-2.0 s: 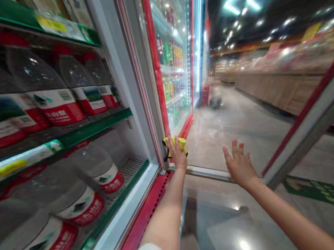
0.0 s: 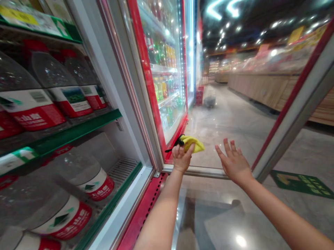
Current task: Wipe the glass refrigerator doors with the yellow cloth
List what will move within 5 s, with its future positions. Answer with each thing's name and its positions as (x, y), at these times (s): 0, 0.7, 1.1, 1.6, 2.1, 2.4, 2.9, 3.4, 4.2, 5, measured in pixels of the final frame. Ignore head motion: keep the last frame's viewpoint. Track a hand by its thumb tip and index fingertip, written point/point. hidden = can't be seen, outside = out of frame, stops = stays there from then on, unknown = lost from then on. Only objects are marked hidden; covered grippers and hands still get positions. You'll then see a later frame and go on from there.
yellow cloth with black trim: (190, 144) (201, 132) (211, 126) (237, 124) (263, 128) (266, 122) (264, 118) (239, 135) (195, 135) (172, 141)
glass refrigerator door: (222, 73) (218, 71) (218, 70) (217, 65) (226, 56) (229, 45) (236, 43) (226, 45) (218, 64) (222, 71)
left hand: (186, 149)/(190, 144) (200, 141)/(205, 134) (210, 136)/(215, 126) (232, 135)/(243, 125) (254, 137)/(267, 133) (256, 131)/(271, 128) (257, 128)/(271, 122) (233, 140)/(245, 136) (194, 142)/(201, 134) (170, 146)/(175, 138)
right hand: (225, 159)/(215, 144) (249, 155)/(244, 138) (256, 155)/(246, 138) (272, 156)/(262, 142) (288, 154)/(278, 141) (289, 152)/(277, 140) (296, 144)/(290, 127) (264, 143)/(263, 125) (226, 149)/(220, 133) (209, 150)/(198, 135)

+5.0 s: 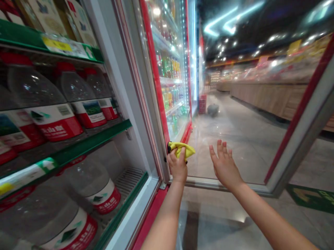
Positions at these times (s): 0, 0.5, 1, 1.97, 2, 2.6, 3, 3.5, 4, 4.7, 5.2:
yellow cloth with black trim: (181, 150) (169, 150) (164, 134) (175, 149) (172, 147) (201, 134) (206, 136) (229, 135) (238, 150) (273, 129) (280, 136)
glass refrigerator door: (230, 83) (226, 83) (225, 83) (232, 78) (231, 78) (225, 77) (217, 74) (216, 77) (220, 71) (232, 69) (231, 69)
left hand: (179, 156)/(183, 147) (167, 156)/(171, 148) (164, 144)/(165, 131) (180, 154)/(176, 142) (178, 154)/(171, 142) (205, 145)/(201, 132) (206, 145)/(208, 133) (225, 147)/(236, 135) (232, 160)/(248, 154) (267, 143)/(288, 140) (275, 142)/(299, 140)
right hand: (219, 160)/(208, 144) (215, 160)/(208, 145) (214, 159)/(210, 147) (220, 161)/(212, 147) (221, 161)/(212, 146) (251, 166)/(245, 146) (262, 158)/(255, 142) (268, 163)/(265, 142) (303, 165)/(291, 145) (308, 164)/(302, 141) (308, 160)/(298, 140)

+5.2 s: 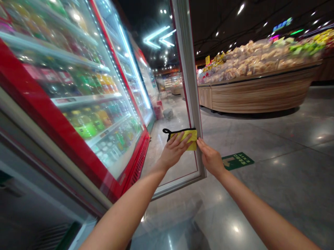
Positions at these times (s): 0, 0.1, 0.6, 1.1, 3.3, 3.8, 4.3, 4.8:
yellow cloth with black trim: (184, 140) (181, 134) (165, 134) (146, 141) (86, 157) (74, 154) (127, 143) (118, 144)
glass refrigerator door: (130, 94) (131, 95) (124, 92) (116, 92) (119, 109) (98, 119) (124, 114) (123, 98)
left hand: (183, 144)/(194, 139) (178, 143)/(190, 137) (161, 147)/(169, 136) (145, 151)/(148, 138) (104, 163)/(103, 148) unknown
right hand: (204, 151)/(194, 139) (202, 149)/(192, 138) (192, 149)/(181, 137) (168, 155)/(155, 145) unknown

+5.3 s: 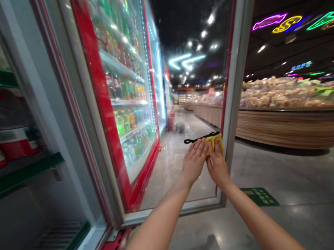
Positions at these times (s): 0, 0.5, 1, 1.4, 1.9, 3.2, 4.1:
yellow cloth with black trim: (213, 144) (217, 138) (212, 139) (209, 133) (214, 122) (176, 130) (159, 132)
glass refrigerator door: (167, 101) (162, 89) (160, 85) (159, 85) (159, 83) (152, 89) (160, 93)
left hand: (199, 155)/(206, 143) (202, 149)/(210, 137) (198, 151)/(204, 136) (186, 146)/(189, 128) (186, 136)/(187, 119) (161, 144)/(156, 126) (150, 154)/(143, 133)
right hand: (207, 155)/(207, 141) (209, 150)/(211, 133) (211, 144)/(203, 134) (203, 137)/(200, 132) (208, 131)/(206, 119) (179, 137)/(169, 128) (162, 139)/(151, 131)

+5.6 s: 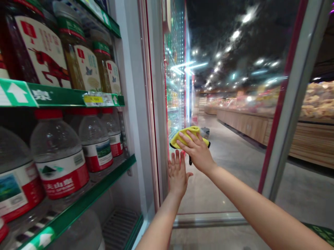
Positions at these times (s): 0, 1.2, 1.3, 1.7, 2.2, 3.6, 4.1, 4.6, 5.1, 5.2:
yellow cloth with black trim: (188, 138) (184, 135) (183, 139) (194, 139) (186, 135) (235, 132) (208, 132) (212, 123) (240, 129) (247, 134)
glass refrigerator door: (224, 108) (228, 108) (228, 108) (227, 107) (223, 108) (216, 100) (220, 102) (231, 102) (242, 98) (236, 98)
left hand: (188, 170)/(182, 153) (185, 181)/(183, 163) (185, 181)/(184, 163) (184, 180)/(184, 164) (184, 180)/(184, 164) (187, 171)/(185, 158) (188, 152)/(185, 136) (190, 153)/(185, 135) (210, 146)/(211, 126) (213, 146)/(216, 126)
right hand: (185, 149)/(176, 143) (180, 151)/(170, 145) (178, 150)/(169, 143) (186, 147)/(177, 140) (184, 146)/(176, 139) (230, 138)/(222, 126) (202, 136)/(194, 128) (204, 133)/(194, 128) (232, 140)/(220, 131) (237, 141)/(226, 129)

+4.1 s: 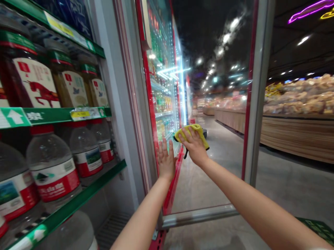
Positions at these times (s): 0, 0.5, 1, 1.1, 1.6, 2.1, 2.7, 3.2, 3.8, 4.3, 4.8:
yellow cloth with black trim: (191, 135) (193, 128) (217, 132) (223, 136) (241, 134) (258, 123) (261, 127) (263, 121) (266, 100) (248, 106) (227, 117)
glass refrigerator door: (201, 108) (208, 108) (215, 104) (210, 105) (207, 96) (201, 95) (195, 93) (189, 90) (200, 82) (199, 78) (196, 77)
left hand: (176, 155)/(170, 140) (177, 156)/(170, 140) (193, 148)/(190, 131) (196, 148)/(194, 130) (217, 146)/(219, 126) unknown
right hand: (187, 140)/(179, 133) (186, 137)/(176, 133) (212, 142)/(200, 135) (216, 142)/(204, 133) (238, 138)/(224, 128) (253, 134)/(240, 122) (255, 132)/(250, 118) (259, 125)/(255, 112) (259, 111)/(254, 98) (240, 116)/(237, 103) (227, 122)/(216, 112)

